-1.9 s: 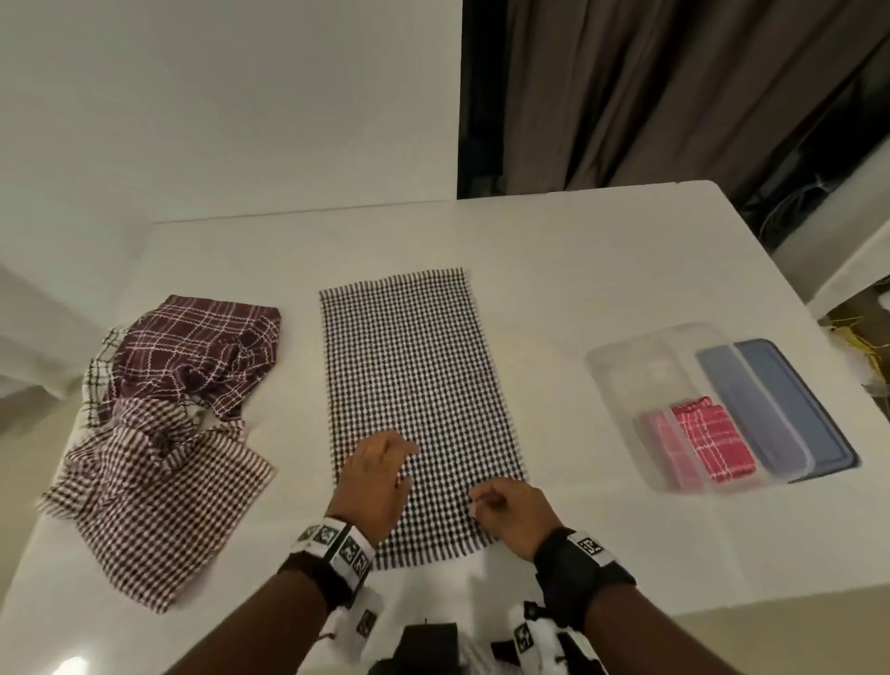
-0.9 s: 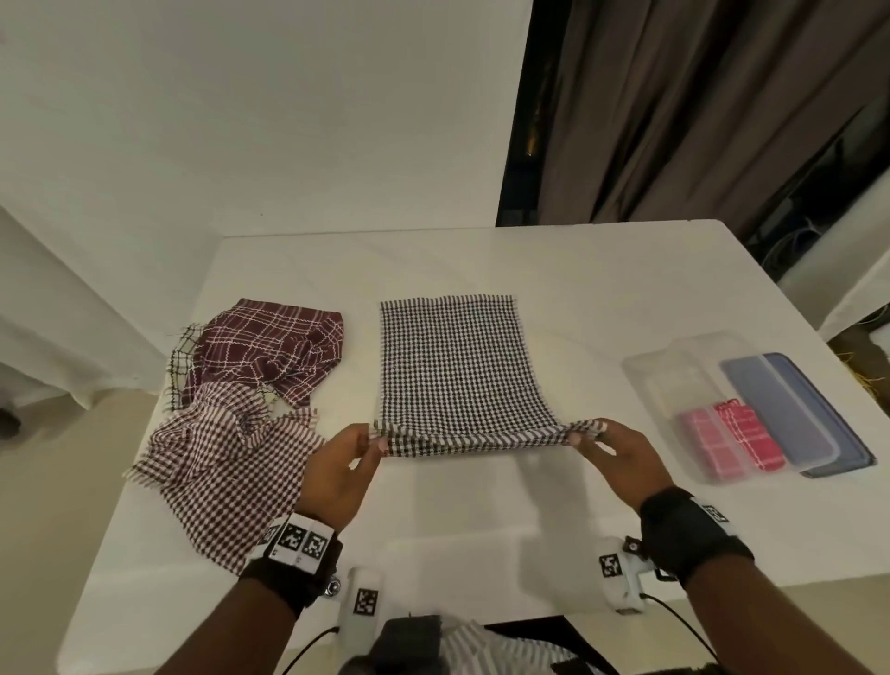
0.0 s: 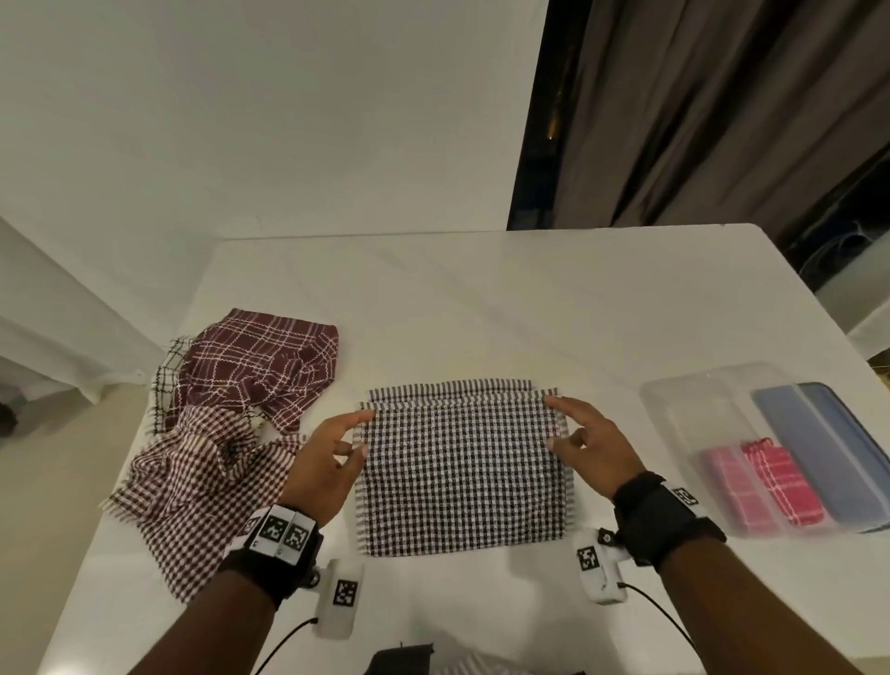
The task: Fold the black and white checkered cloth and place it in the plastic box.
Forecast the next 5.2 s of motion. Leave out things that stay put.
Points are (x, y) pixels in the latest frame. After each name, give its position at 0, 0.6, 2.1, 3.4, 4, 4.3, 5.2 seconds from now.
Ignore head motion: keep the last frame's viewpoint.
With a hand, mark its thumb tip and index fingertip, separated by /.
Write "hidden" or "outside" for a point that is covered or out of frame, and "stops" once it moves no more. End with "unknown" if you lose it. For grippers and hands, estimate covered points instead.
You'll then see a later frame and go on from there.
black and white checkered cloth: (463, 469) (458, 455) (451, 459) (455, 469) (450, 467) (465, 469) (432, 453)
left hand: (367, 449)/(374, 414) (388, 428)/(375, 400) (389, 523)/(409, 477) (376, 453)/(355, 433) (436, 495)/(408, 444) (430, 483)/(411, 430) (432, 491)/(426, 483)
right hand: (551, 442)/(544, 401) (518, 420)/(520, 380) (542, 502)/(515, 477) (540, 440)/(544, 442) (473, 494)/(484, 440) (513, 476)/(512, 436) (471, 566)/(498, 465)

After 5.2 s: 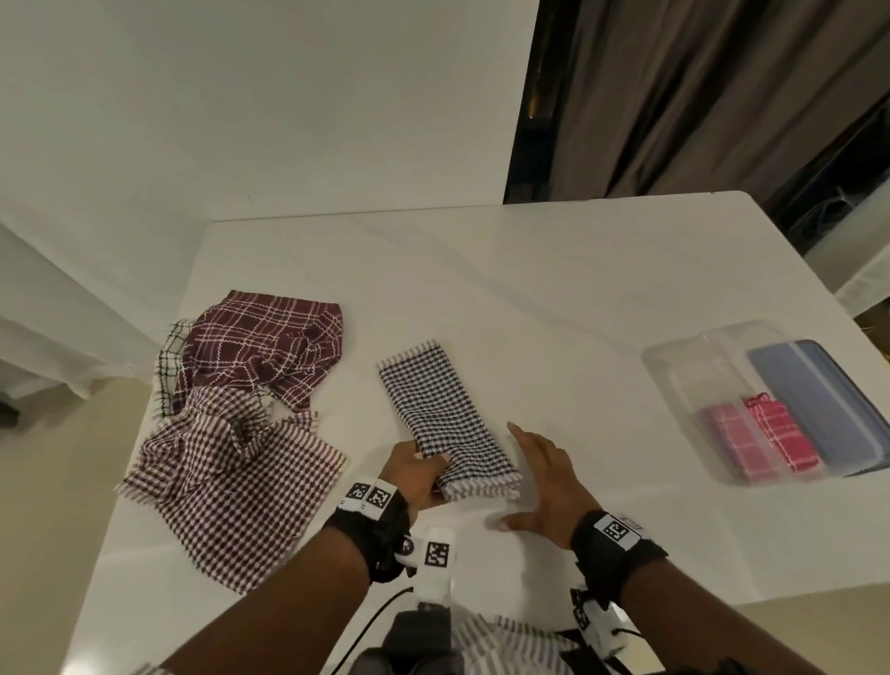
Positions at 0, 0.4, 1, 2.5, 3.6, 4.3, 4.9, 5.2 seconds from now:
black and white checkered cloth: (446, 420) (436, 432) (449, 456) (445, 444) (448, 440) (448, 453) (521, 440) (608, 410)
left hand: (449, 456)/(442, 449) (399, 474)/(408, 486) (419, 476)/(407, 490) (438, 516)/(439, 476) (436, 450)/(427, 410) (443, 456)/(426, 415) (517, 440)/(507, 424) (592, 405)/(579, 390)
right hand: (493, 523)/(512, 428) (480, 474)/(470, 455) (479, 468)/(507, 486) (469, 515)/(457, 456) (454, 441)/(453, 399) (462, 461)/(454, 407) (549, 436)/(548, 416) (644, 401)/(642, 397)

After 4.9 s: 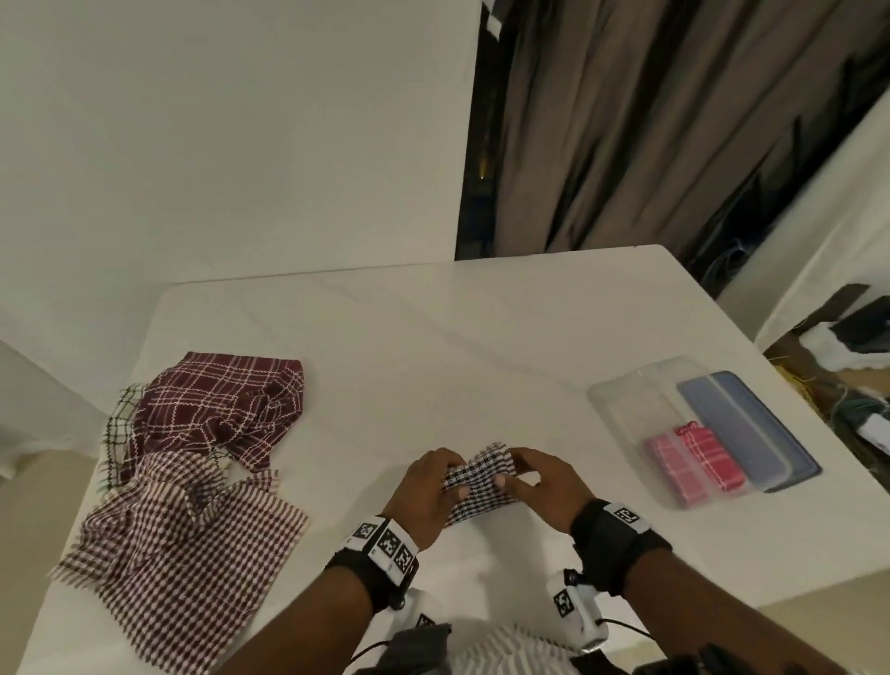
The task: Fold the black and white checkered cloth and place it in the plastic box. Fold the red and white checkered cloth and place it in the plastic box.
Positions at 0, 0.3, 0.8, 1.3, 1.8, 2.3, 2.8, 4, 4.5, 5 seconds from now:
black and white checkered cloth: (478, 483) (555, 448) (698, 376) (669, 400) (664, 401) stops
red and white checkered cloth: (181, 557) (181, 557) (181, 557) (181, 557) (181, 557) (181, 557) (181, 557) (260, 502) (320, 408) (424, 432)
left hand: (472, 483)/(463, 468) (537, 444)/(526, 430) (678, 361)/(667, 357) (652, 386)/(643, 384) (666, 400)/(650, 400) (662, 378)/(656, 358) (392, 455)/(393, 432) (252, 432)/(255, 435) (254, 341)/(247, 324) (433, 335)/(430, 322)
right hand: (502, 477)/(501, 458) (583, 436)/(581, 433) (735, 359)/(740, 347) (704, 384)/(686, 380) (694, 418)/(680, 412) (697, 362)/(677, 356) (470, 409)/(455, 408) (345, 470)/(337, 409) (365, 346)/(348, 362) (433, 358)/(430, 370)

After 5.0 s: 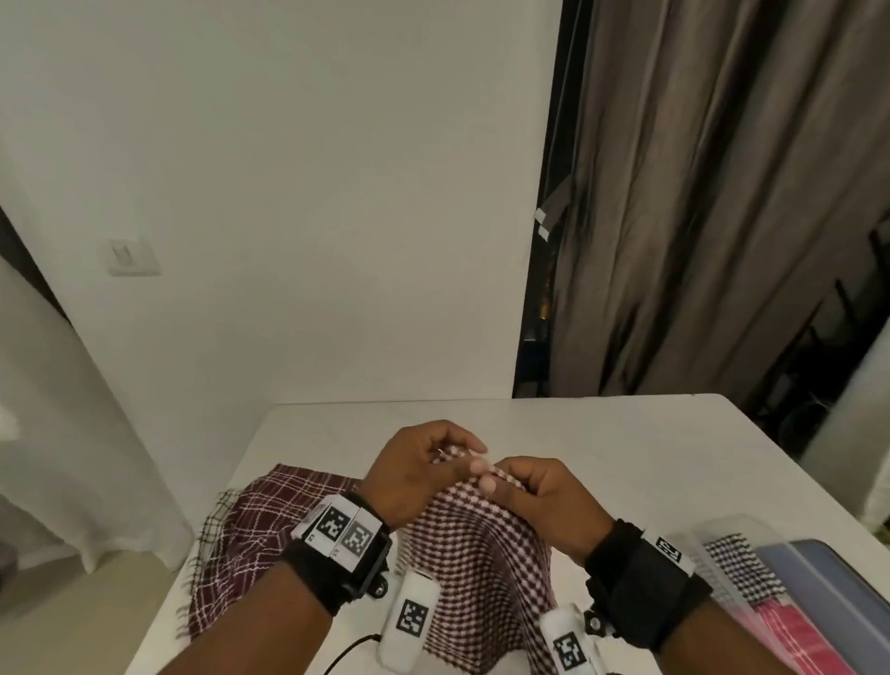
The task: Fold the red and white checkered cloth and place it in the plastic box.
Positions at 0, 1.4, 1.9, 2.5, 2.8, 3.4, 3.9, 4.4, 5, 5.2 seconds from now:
red and white checkered cloth: (476, 564) (498, 634) outside outside outside (497, 646) (488, 630) (486, 620) (498, 625) (502, 638)
left hand: (487, 463)/(485, 452) outside outside/(440, 645) outside/(393, 608) outside/(401, 592) (481, 567)/(484, 520) outside outside outside (444, 661)/(434, 666)
right hand: (486, 482)/(483, 493) outside outside/(527, 625) outside/(614, 592) outside/(615, 590) outside outside outside outside/(690, 647) (670, 635)/(661, 626)

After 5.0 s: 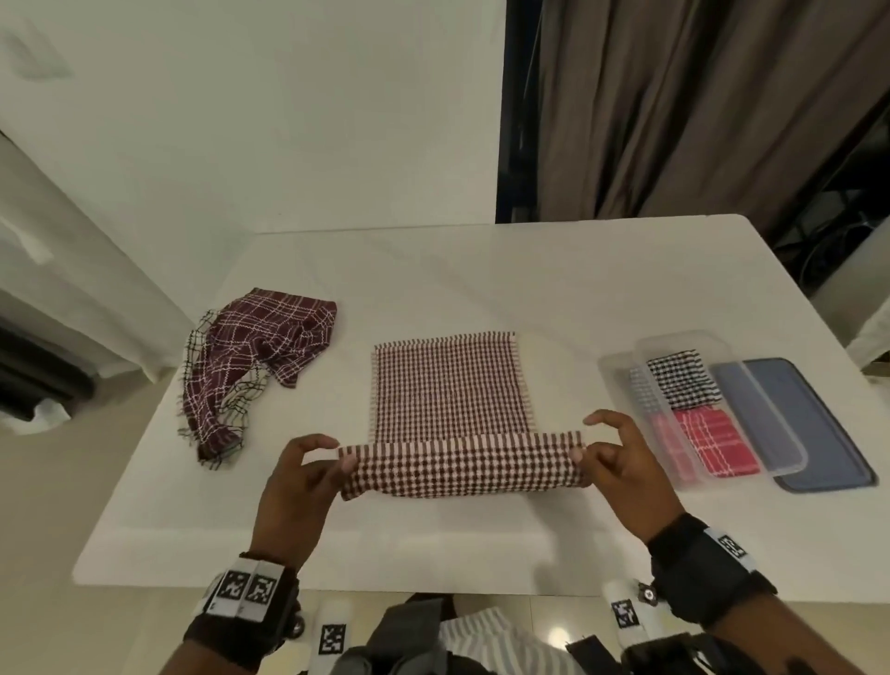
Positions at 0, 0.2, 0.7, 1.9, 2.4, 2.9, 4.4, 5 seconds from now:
red and white checkered cloth: (455, 422) (456, 423) (449, 405) (452, 409) (450, 401) (448, 394) (456, 428) (455, 427)
left hand: (351, 457)/(336, 446) (352, 431)/(342, 435) (367, 379)/(376, 364) (411, 477)/(399, 401) (432, 465)/(445, 421) (381, 435)/(385, 427) (375, 419)/(386, 410) (446, 440)/(437, 401)
right hand: (576, 454)/(580, 431) (567, 422)/(557, 414) (521, 373)/(511, 346) (502, 460)/(506, 381) (475, 475)/(462, 427) (529, 430)/(517, 418) (535, 423)/(525, 414) (431, 453)/(442, 405)

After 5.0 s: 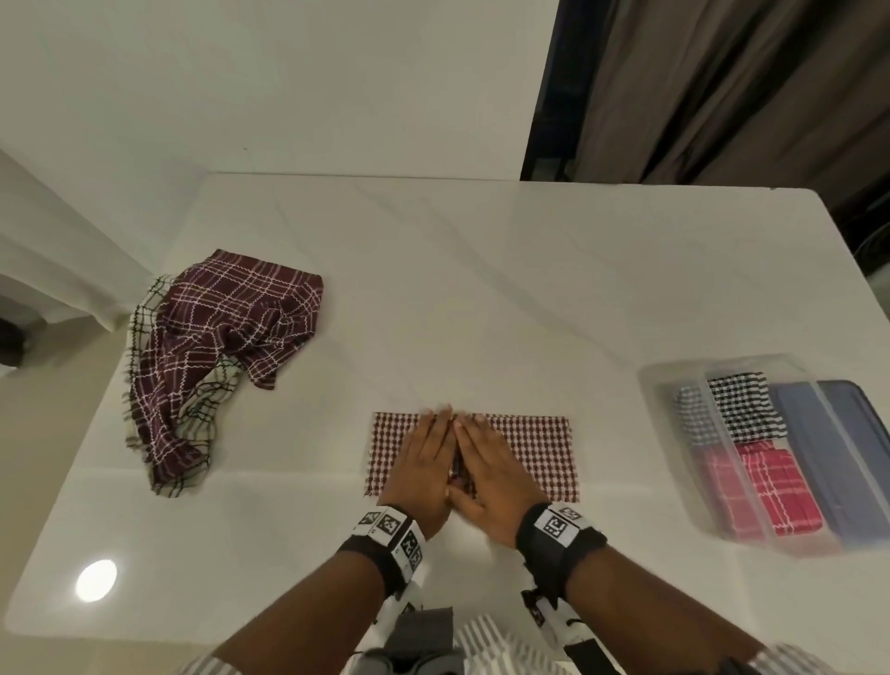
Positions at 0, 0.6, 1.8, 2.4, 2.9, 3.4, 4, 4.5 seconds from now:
left hand: (462, 469)/(451, 419) (434, 472)/(412, 418) (455, 526)/(435, 510) (458, 517)/(441, 528) (447, 484)/(436, 496) (475, 520)/(461, 463) (471, 524)/(467, 460) (453, 469)/(440, 458)
right hand: (445, 491)/(458, 427) (521, 488)/(535, 430) (531, 547)/(516, 518) (520, 510)/(533, 522) (506, 474)/(521, 492) (472, 515)/(477, 456) (496, 527)/(485, 460) (509, 469)/(510, 435)

